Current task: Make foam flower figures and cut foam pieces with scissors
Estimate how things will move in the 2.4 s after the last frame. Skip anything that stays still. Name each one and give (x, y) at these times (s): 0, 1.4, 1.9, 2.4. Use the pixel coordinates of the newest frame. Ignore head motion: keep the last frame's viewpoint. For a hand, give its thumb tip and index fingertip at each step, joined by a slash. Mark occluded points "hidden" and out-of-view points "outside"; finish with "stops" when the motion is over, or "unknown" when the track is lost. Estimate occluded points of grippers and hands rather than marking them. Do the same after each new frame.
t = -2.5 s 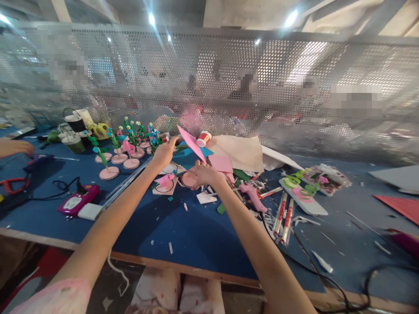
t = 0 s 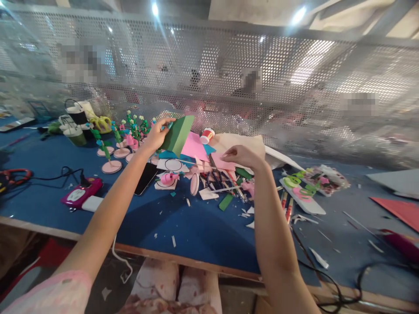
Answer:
pale round foam disc: (194, 184) (212, 176) (209, 160) (207, 147)
left hand: (167, 130)/(175, 121) (168, 131)/(177, 124) (169, 131)/(178, 124) (173, 133)/(181, 128)
right hand: (219, 159)/(227, 161) (216, 188)/(211, 164) unknown

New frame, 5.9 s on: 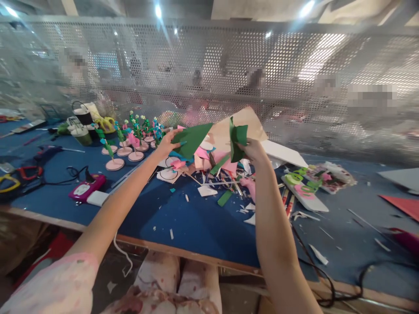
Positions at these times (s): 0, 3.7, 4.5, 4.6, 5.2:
large green foam sheet: (191, 140) (170, 207) stops
bright pink foam sheet: hidden (191, 143) (184, 137) (188, 143) (187, 140)
red and white paper cup: hidden (202, 108) (191, 157) (190, 172) (198, 195)
small green foam sheet: (236, 142) (223, 166) stops
beige foam sheet: (241, 127) (218, 134) (216, 141) (219, 144) (221, 145)
left hand: (184, 144)/(183, 132) (209, 107)/(208, 110) (192, 162)/(195, 157) (192, 179)/(195, 170) (194, 210)/(201, 187)
right hand: (232, 144)/(234, 141) (193, 186)/(200, 187) (207, 147)/(210, 139) (210, 147)/(214, 138) (203, 174)/(205, 160)

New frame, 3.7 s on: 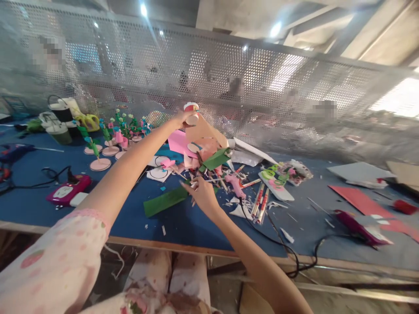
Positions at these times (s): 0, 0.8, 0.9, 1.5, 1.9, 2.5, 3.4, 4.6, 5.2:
bright pink foam sheet: (181, 143) (175, 137) (179, 142) stops
red and white paper cup: (191, 110) (182, 155) (181, 170) (189, 192) (190, 196) (189, 193) (189, 192) (187, 195) (187, 195)
beige foam sheet: (206, 134) (204, 141) (206, 144) stops
pink foam flower: (168, 163) (168, 163) (168, 163) (168, 163) (168, 163) (168, 163) (180, 155) (182, 140) (158, 137)
left hand: (198, 110)/(196, 112) (184, 161)/(185, 156) (184, 176)/(186, 168) (185, 207)/(191, 184) (184, 210)/(192, 187) (184, 209)/(190, 186) (184, 208)/(189, 183) unknown
right hand: (183, 183)/(190, 185) (196, 147)/(199, 139) (198, 147)/(202, 139) (192, 173)/(193, 160) (197, 157)/(197, 160) (206, 158)/(201, 155) (184, 161)/(181, 154) (183, 147)/(187, 141) (190, 160)/(191, 159)

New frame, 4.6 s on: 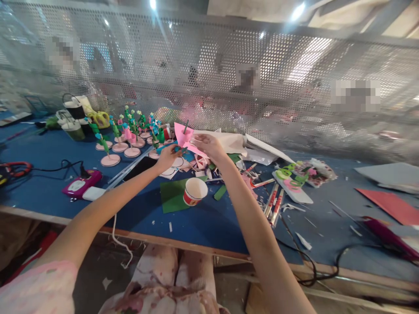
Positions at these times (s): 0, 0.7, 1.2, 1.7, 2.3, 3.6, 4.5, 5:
bright pink foam sheet: (184, 137) (184, 137) (184, 137) (184, 137) (186, 132) (201, 126) (189, 136) (182, 132)
small green foam sheet: (234, 159) (234, 159) (234, 159) (222, 160) (222, 143) (235, 125) (220, 133) (214, 144)
beige foam sheet: (224, 141) (224, 141) (224, 141) (224, 141) (222, 134) (216, 127) (225, 130) (225, 138)
pink foam flower: (188, 137) (163, 133) (150, 154) hidden hidden hidden hidden hidden
blue-handled scissors: hidden hidden hidden hidden hidden (233, 147) (223, 158) hidden
right hand: (190, 144)/(195, 137) (197, 157)/(198, 156) (211, 160)/(212, 154) (226, 173)/(223, 156) (213, 160)/(210, 145) (228, 137)/(226, 130) (218, 148)/(213, 135) (215, 155)/(210, 150)

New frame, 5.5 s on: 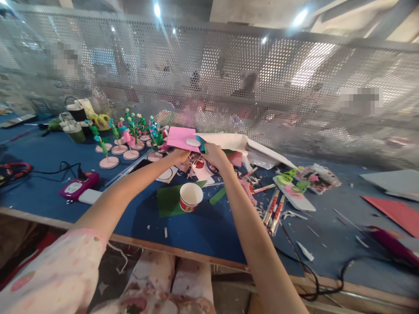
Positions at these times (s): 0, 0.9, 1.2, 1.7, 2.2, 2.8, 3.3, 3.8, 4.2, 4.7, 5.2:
bright pink foam sheet: (183, 139) (201, 126) (196, 136) (190, 142) (182, 145) stops
red and white paper cup: (191, 197) (191, 197) (191, 197) (191, 197) (191, 197) (191, 197) (191, 197) (191, 195) (178, 186) stops
small green foam sheet: (227, 154) (215, 152) hidden hidden hidden hidden hidden (220, 155) stops
white paper with drawn circle: (173, 163) (173, 163) (173, 163) (179, 129) (193, 130) (218, 125) (203, 151) (196, 161) stops
white marker pen: hidden (166, 135) (167, 131) (172, 130) (180, 129) (161, 142) (147, 151) (146, 148) (146, 146) (183, 158) (192, 157)
blue foam sheet: (190, 147) (190, 147) (190, 147) (178, 140) (175, 141) (170, 142) stops
right hand: (203, 156)/(203, 146) (222, 142)/(218, 139) (216, 149)/(212, 148) (204, 158)/(199, 157) (195, 144)/(199, 138) (216, 134)/(213, 136) (210, 149)/(208, 149) (187, 203)/(188, 175) (172, 194)/(176, 170) (178, 169)/(182, 161) (193, 162)/(192, 165)

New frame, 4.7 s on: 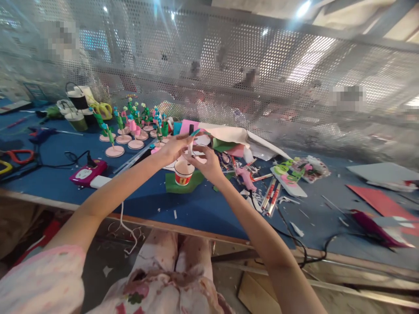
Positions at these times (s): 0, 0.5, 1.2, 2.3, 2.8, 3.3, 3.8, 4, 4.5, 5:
red and white paper cup: (184, 173) (184, 173) (186, 172) (180, 162) (183, 170) (182, 171) (183, 171) (183, 171) (178, 161) (182, 167)
white marker pen: (191, 147) (199, 146) (214, 155) (193, 179) (223, 175) (207, 183) (196, 190) (202, 188) (214, 179) (219, 175)
left hand: (194, 138)/(201, 137) (195, 144)/(199, 145) (188, 179)/(182, 160) (180, 163)/(169, 152) (181, 178)/(171, 161) (182, 179)/(172, 161) (182, 179)/(172, 161) (182, 179)/(173, 161) (178, 162)/(168, 151) (180, 175)/(170, 159)
right hand: (186, 157)/(189, 150) (201, 151)/(199, 154) (210, 158)/(207, 151) (187, 183)/(195, 171) (213, 168)/(211, 170) (197, 182)/(198, 184) (188, 189)/(187, 191) (196, 186)/(199, 191) (210, 174)/(209, 180) (214, 169)/(211, 172)

